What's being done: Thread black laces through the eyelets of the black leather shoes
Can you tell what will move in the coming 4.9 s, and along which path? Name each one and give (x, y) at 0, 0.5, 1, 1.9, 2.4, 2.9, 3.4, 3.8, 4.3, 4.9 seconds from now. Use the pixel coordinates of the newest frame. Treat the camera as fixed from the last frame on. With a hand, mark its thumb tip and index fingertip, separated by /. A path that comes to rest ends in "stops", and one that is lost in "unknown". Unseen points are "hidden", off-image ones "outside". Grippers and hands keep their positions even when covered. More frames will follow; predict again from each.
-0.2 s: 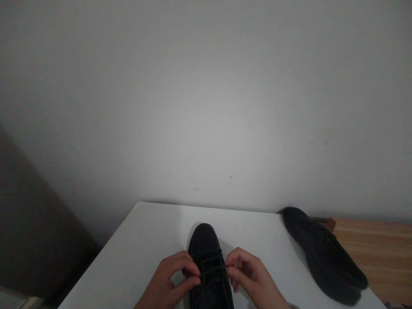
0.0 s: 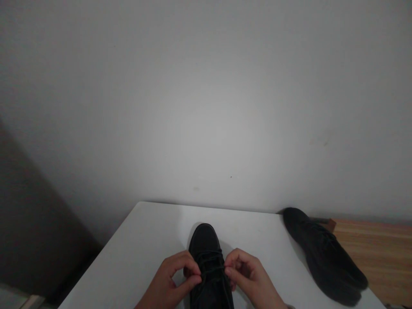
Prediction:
left hand: (202, 276)/(198, 282) (195, 271)/(193, 278) (192, 266)/(193, 268) (198, 267)/(197, 264) (196, 265)/(193, 270) (195, 262)/(191, 268) (193, 259)/(193, 262) (193, 260)/(192, 263) (189, 258)/(189, 279) (197, 263)/(203, 259)
right hand: (223, 268)/(226, 271) (225, 264)/(228, 271) (227, 268)/(229, 273) (227, 262)/(226, 264) (228, 262)/(229, 270) (231, 259)/(230, 267) (230, 258)/(229, 260) (232, 257)/(231, 256) (238, 256)/(231, 270) (223, 260)/(221, 259)

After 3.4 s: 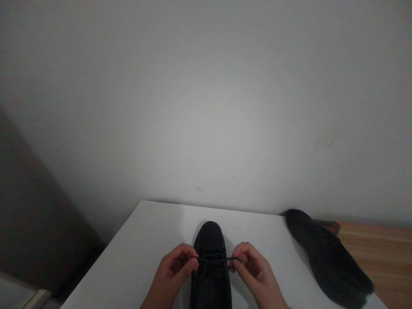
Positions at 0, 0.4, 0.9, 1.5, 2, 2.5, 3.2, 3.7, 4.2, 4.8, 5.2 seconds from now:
black shoelace: (214, 260) (215, 260) (216, 268) (215, 265) (215, 266) (214, 265) (213, 264) (213, 263) (214, 262) (213, 258) (215, 256)
left hand: (197, 258)/(197, 261) (197, 258)/(196, 262) (193, 256)/(193, 278) (200, 262)/(206, 259) (201, 260)/(204, 263) (199, 261)/(201, 267) (196, 256)/(199, 258) (198, 260)/(199, 265) (196, 260)/(196, 265) (197, 254)/(196, 259) (197, 255)/(193, 261)
right hand: (234, 258)/(233, 259) (236, 257)/(235, 256) (242, 256)/(235, 270) (227, 260)/(224, 258) (226, 258)/(226, 262) (227, 256)/(228, 265) (227, 256)/(226, 258) (230, 254)/(230, 262) (231, 253)/(228, 257) (235, 250)/(234, 262) (239, 248)/(237, 260)

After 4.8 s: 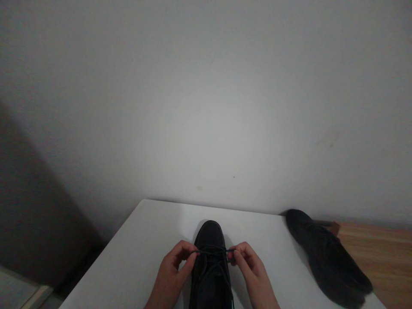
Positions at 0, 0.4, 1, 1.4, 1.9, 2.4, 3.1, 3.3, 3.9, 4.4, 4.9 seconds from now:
black shoelace: (213, 257) (214, 255) (215, 253) (215, 258) (213, 260) (213, 258) (213, 257) (213, 255) (214, 251) (215, 249) (215, 246)
left hand: (197, 252)/(196, 257) (197, 253)/(193, 259) (196, 252)/(192, 260) (197, 255)/(193, 264) (191, 253)/(195, 272) (201, 253)/(205, 255) (197, 253)/(200, 257) (196, 250)/(197, 251) (199, 247)/(197, 252) (197, 250)/(197, 253) (192, 242)/(185, 253)
right hand: (235, 248)/(233, 260) (238, 247)/(236, 258) (238, 247)/(237, 256) (243, 251)/(239, 273) (228, 252)/(226, 254) (226, 250)/(223, 256) (228, 251)/(229, 257) (230, 253)/(228, 253) (236, 245)/(233, 248) (242, 244)/(237, 244) (253, 241)/(247, 245)

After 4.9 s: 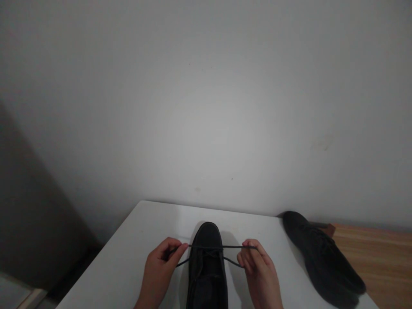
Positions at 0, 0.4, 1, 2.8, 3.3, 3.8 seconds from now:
black shoelace: (212, 248) (213, 247) (216, 248) (214, 261) stops
left hand: (189, 243)/(183, 254) (187, 245)/(182, 254) (183, 246)/(177, 247) (196, 288)/(195, 246) (197, 282)/(193, 246) (197, 282)/(194, 246)
right hand: (250, 243)/(244, 246) (249, 245)/(247, 247) (253, 248)/(251, 247) (229, 255)/(224, 256) (212, 246)/(213, 247) (214, 237)/(216, 237)

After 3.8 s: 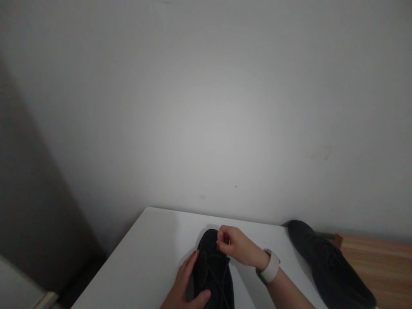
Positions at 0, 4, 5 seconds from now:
black shoelace: (216, 270) (127, 288) (128, 290)
left hand: (201, 292)/(198, 254) (140, 250)/(137, 245) unknown
right hand: (218, 245)/(220, 245) (222, 305)/(229, 259) (221, 300)/(228, 260)

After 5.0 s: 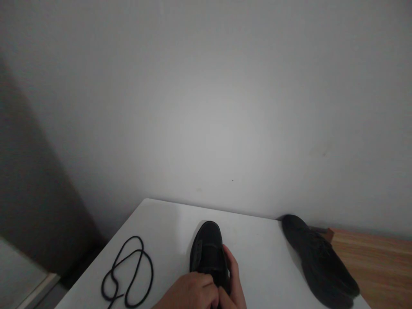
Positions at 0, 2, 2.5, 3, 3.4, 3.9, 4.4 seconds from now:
dark grey insole: hidden (187, 282) (187, 282) (187, 282) (184, 293) (181, 296) (180, 303)
right hand: (215, 284)/(224, 249) (227, 264)/(230, 243) (203, 306)/(192, 296) (215, 293)/(188, 266) (208, 292)/(189, 285) (202, 289)/(191, 285) (204, 291)/(193, 287)

